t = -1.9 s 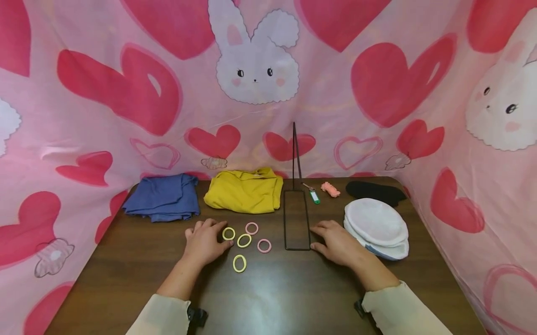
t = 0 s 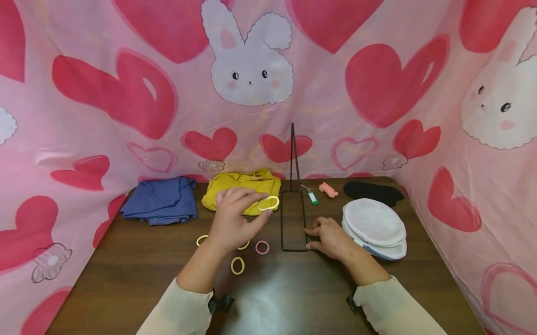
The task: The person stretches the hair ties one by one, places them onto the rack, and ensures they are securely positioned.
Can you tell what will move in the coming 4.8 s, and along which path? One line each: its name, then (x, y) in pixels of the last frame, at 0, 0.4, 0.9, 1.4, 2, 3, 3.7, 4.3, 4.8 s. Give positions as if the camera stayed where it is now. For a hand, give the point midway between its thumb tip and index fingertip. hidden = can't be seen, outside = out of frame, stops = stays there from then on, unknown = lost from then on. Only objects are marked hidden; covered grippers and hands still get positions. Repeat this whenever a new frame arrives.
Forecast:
yellow hair tie: (268, 203) (288, 192) (291, 180) (290, 165) (289, 142) (293, 131) stops
left hand: (270, 206) (288, 194) (291, 181) (290, 165) (289, 141) (277, 153) (256, 210) (245, 239) (243, 248)

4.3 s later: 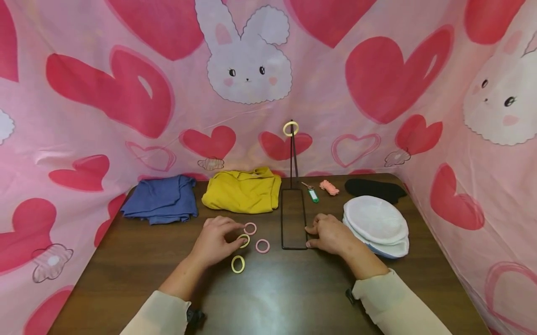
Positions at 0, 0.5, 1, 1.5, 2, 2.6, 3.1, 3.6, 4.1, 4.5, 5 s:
yellow hair tie: (243, 241) (243, 241) (243, 241) (244, 240) (243, 238) (252, 220) (268, 204) (284, 190) (291, 180) (290, 167) (288, 143)
left hand: (244, 238) (243, 247) (242, 246) (242, 244) (241, 243) (251, 224) (265, 207) (281, 191) (287, 178) (286, 165) (286, 144)

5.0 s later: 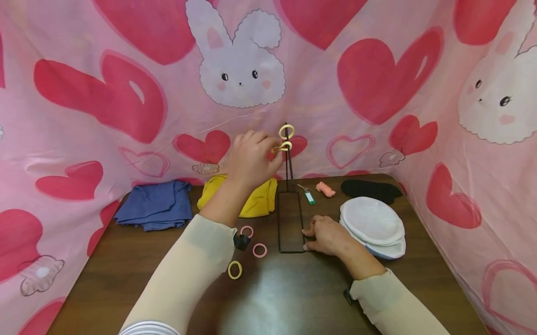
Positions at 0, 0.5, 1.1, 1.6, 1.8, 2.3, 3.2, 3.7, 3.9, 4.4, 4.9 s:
yellow hair tie: (283, 146) (283, 135) stops
yellow hair tie: (198, 245) (198, 245) (198, 245) (198, 245) (198, 245) (198, 245) (199, 246) (214, 236) (224, 231) (253, 219) (275, 205)
left hand: (280, 147) (279, 137) (267, 154) (244, 190) (232, 207) (206, 232) (197, 245) (212, 235) (223, 230) (250, 218) (271, 202)

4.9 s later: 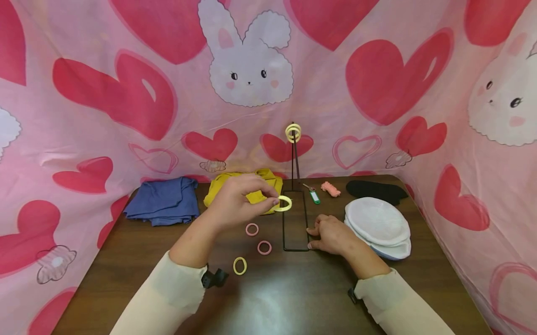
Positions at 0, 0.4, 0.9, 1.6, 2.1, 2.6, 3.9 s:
yellow hair tie: (282, 204) (294, 190) (291, 171) (290, 141) (294, 138) stops
left hand: (278, 201) (288, 188) (286, 169) (285, 139) (284, 142) (271, 174) (250, 228)

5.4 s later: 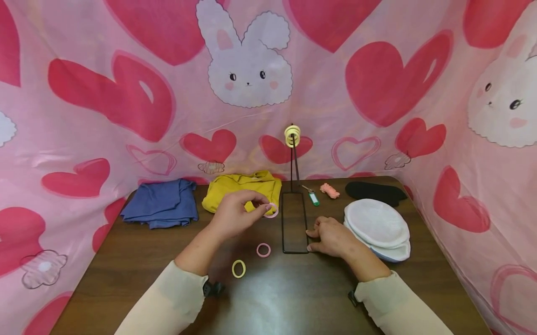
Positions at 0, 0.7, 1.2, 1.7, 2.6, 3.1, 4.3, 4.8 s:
pink hair tie: (270, 210) (293, 192) (291, 172) (291, 146) (294, 142) stops
left hand: (269, 208) (289, 190) (286, 168) (289, 145) (267, 166) (248, 183) (256, 234) (263, 250)

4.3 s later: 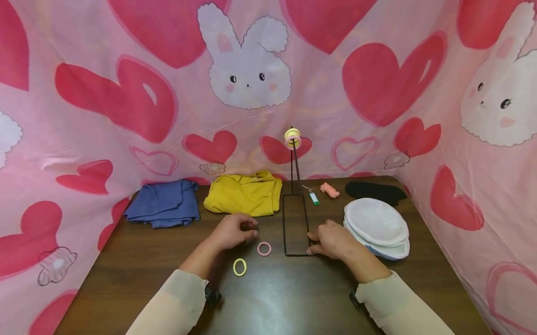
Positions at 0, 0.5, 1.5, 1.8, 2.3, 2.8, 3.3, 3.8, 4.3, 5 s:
pink hair tie: (264, 248) (264, 248) (274, 227) (283, 218) (299, 209) (294, 186) (290, 161) (288, 146) (293, 146) (293, 146)
left hand: (257, 233) (263, 248) (272, 226) (280, 218) (291, 208) (286, 187) (283, 165) (284, 149) (275, 157) (251, 207)

